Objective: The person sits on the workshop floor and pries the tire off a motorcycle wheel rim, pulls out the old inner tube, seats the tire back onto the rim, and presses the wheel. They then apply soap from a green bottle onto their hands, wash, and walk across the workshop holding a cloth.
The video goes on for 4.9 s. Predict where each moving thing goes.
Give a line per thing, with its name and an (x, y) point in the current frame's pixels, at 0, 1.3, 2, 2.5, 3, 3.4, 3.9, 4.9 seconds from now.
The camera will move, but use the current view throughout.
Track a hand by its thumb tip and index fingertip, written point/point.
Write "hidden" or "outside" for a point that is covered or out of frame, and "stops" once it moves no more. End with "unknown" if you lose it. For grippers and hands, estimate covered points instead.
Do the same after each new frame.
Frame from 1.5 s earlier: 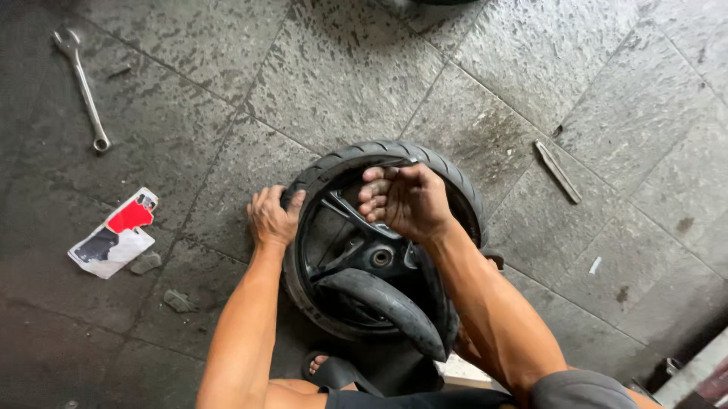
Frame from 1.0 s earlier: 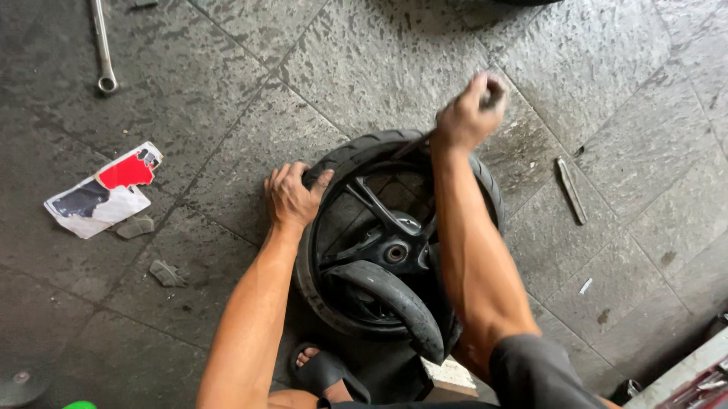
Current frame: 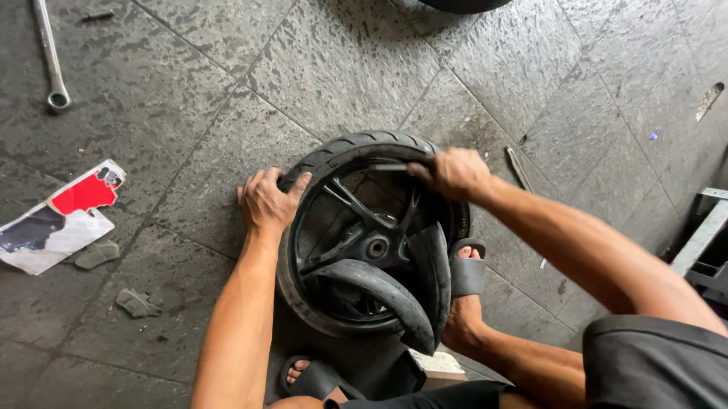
black motorcycle wheel with tire: (377, 241) (367, 236) (364, 243) (377, 236) (375, 237) (381, 231) (384, 226) (380, 232)
flat metal tire lever: (409, 168) (396, 203) (409, 225) (434, 206) (476, 174) (471, 162) (487, 179) (474, 180)
left hand: (308, 177)/(280, 179) (453, 165)/(413, 142) (364, 154)/(329, 134) (356, 163)/(325, 140) (349, 165)/(322, 144) (359, 168)/(331, 147) (389, 146)/(350, 131) (323, 156)/(297, 163)
right hand: (410, 169)/(440, 175) (395, 205)/(386, 224) (416, 229)/(412, 249) (435, 202)/(444, 217) (481, 168)/(482, 174) (483, 152)/(487, 151) (427, 179)/(445, 147) (439, 180)/(460, 156)

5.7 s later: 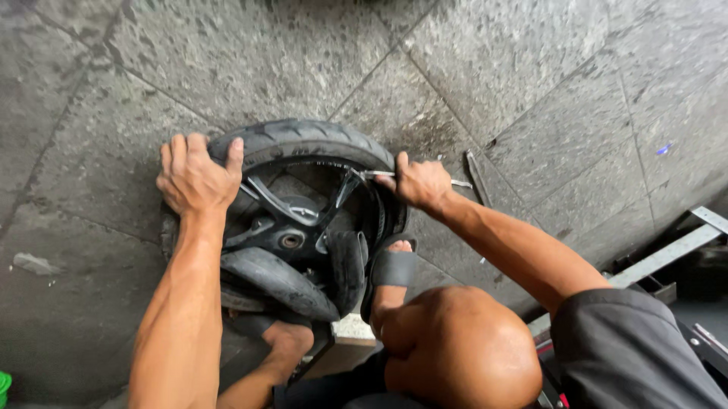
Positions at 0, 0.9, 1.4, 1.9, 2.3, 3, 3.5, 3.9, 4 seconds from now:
black motorcycle wheel with tire: (291, 229) (287, 240) (289, 238) (292, 229) (303, 219) (325, 200) (343, 259) (345, 244) (343, 242)
flat metal tire lever: (412, 177) (401, 182) (406, 186) (402, 199) (370, 213) (357, 292) (334, 248) (333, 226) (332, 223)
left hand: (241, 144)/(208, 146) (181, 182)/(170, 193) (186, 180)/(173, 193) (206, 167)/(181, 163) (238, 173)/(193, 141) (240, 217)/(195, 214) (304, 205)/(277, 183) (367, 182)/(345, 154) (361, 175)/(337, 153)
right hand: (378, 177)/(408, 166) (361, 182)/(391, 168) (366, 181)/(397, 168) (379, 181)/(407, 167) (380, 193)/(396, 195) (366, 223)/(361, 228) (333, 214)/(327, 218) stops

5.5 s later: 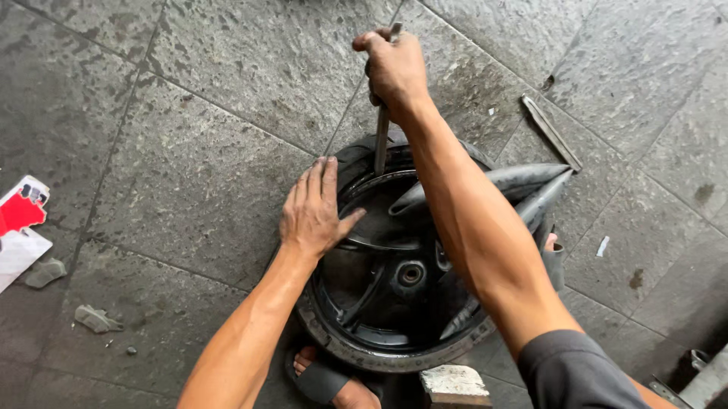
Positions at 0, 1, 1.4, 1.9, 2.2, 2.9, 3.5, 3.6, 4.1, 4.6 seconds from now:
black motorcycle wheel with tire: (409, 264) (404, 251) (402, 251) (353, 211) (353, 211) (367, 193) (363, 192) (362, 194) (367, 187) (368, 196)
black rubber inner tube: (518, 187) (518, 187) (518, 187) (476, 249) (513, 366) (249, 267) (228, 241) (217, 233) (251, 204) (260, 191)
flat metal tire lever: (384, 105) (576, 162) (558, 191) stops
left hand: (360, 212)/(329, 155) (322, 265)/(273, 253) (313, 259)/(271, 242) (342, 135)/(307, 114) (382, 282)/(372, 270) (350, 309)/(348, 287) (343, 317)/(343, 305) (345, 324)/(348, 304) (397, 328)/(383, 316) (282, 182)/(238, 179)
right hand: (375, 31)/(360, 40) (562, 116)/(573, 121) (522, 153)/(502, 157) (501, 206)/(517, 176) (528, 155)/(520, 154) (372, 280)/(368, 249) (370, 300)/(377, 278) (372, 319)/(371, 279) (464, 278)/(447, 259) (402, 276)/(408, 258)

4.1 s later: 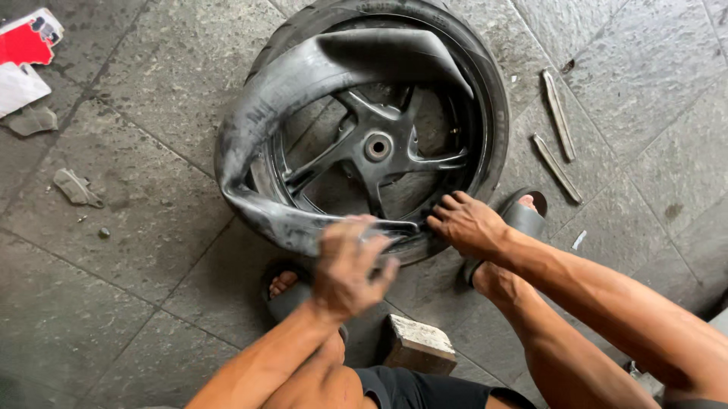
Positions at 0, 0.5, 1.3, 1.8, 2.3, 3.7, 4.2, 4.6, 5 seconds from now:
black motorcycle wheel with tire: (377, 142) (381, 139) (389, 138) (388, 142) (396, 112) (384, 142) (402, 134) stops
black rubber inner tube: (279, 97) (302, 65) (296, 35) (273, 82) (281, 124) (326, 142) (380, 178) (346, 174) (348, 183)
left hand: (390, 257)/(381, 237) (306, 97)/(266, 77) (336, 249)/(342, 230) (398, 271)/(393, 241) (297, 170)/(256, 159) (369, 265)/(373, 238) (357, 218)/(365, 186) (332, 229)/(335, 199) (329, 239)/(340, 219)
right hand: (452, 243)/(439, 223) (394, 230)/(403, 214) (374, 240)/(382, 233) (454, 232)/(442, 224) (413, 206)/(392, 180) (426, 245)/(412, 231) (415, 204)/(409, 186) (365, 200)/(368, 178) (359, 218)/(366, 202)

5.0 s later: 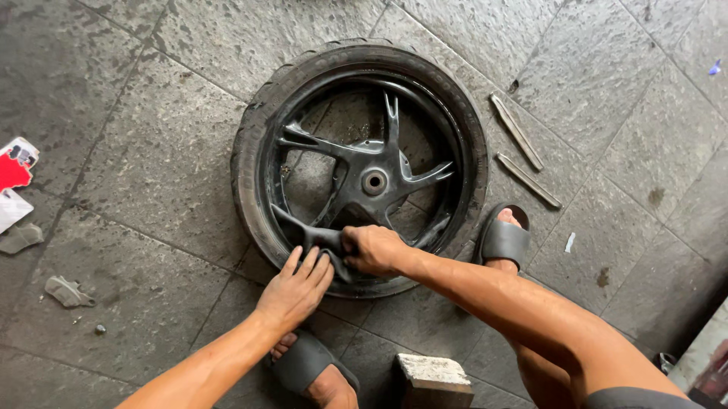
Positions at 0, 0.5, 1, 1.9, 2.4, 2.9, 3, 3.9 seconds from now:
black motorcycle wheel with tire: (371, 178) (373, 178) (371, 183) (378, 199) (382, 204) (373, 200) (373, 197) (360, 189)
left hand: (321, 289)/(328, 267) (327, 280)/(322, 271) (324, 280)/(321, 276) (329, 320)/(332, 316) (343, 331)/(345, 326) (344, 293)/(340, 290) (348, 279)/(343, 278) (337, 270)/(324, 264)
right hand: (346, 263)/(351, 246) (338, 266)/(339, 249) (355, 276)/(356, 264) (370, 287)/(376, 288) (329, 283)/(309, 279) (347, 268)/(332, 256) (385, 282)/(379, 270) (395, 283)/(388, 272)

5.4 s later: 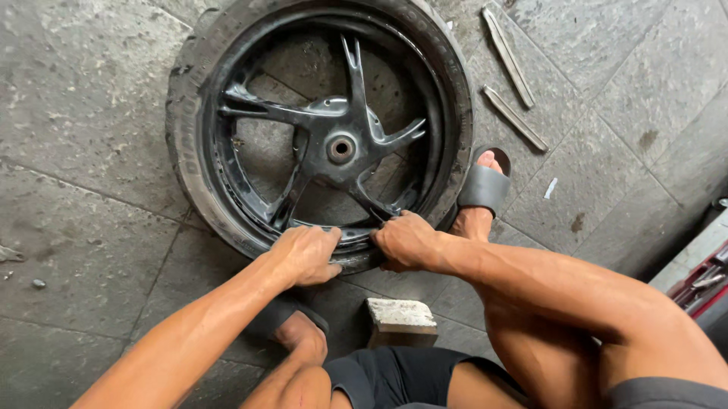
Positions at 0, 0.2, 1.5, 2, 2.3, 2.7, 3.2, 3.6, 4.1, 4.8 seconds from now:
black motorcycle wheel with tire: (337, 143) (337, 147) (343, 163) (345, 163) (344, 165) (343, 168) (339, 163) (334, 167) (337, 163) (342, 148)
left hand: (336, 259)/(327, 243) (384, 220)/(403, 202) (414, 214)/(430, 197) (412, 216)/(422, 197) (335, 293)/(331, 265) (324, 293)/(324, 287) (396, 227)/(415, 207) (405, 231)/(422, 220) (427, 206)/(441, 169) (445, 139)/(433, 133)
right hand: (383, 268)/(386, 243) (385, 273)/(394, 253) (391, 281)/(390, 259) (380, 283)/(388, 262) (379, 286)/(388, 263) (381, 284)/(391, 265) (380, 272)/(385, 269) (378, 288)/(391, 278) (385, 278)/(399, 270) (400, 182)/(441, 147)

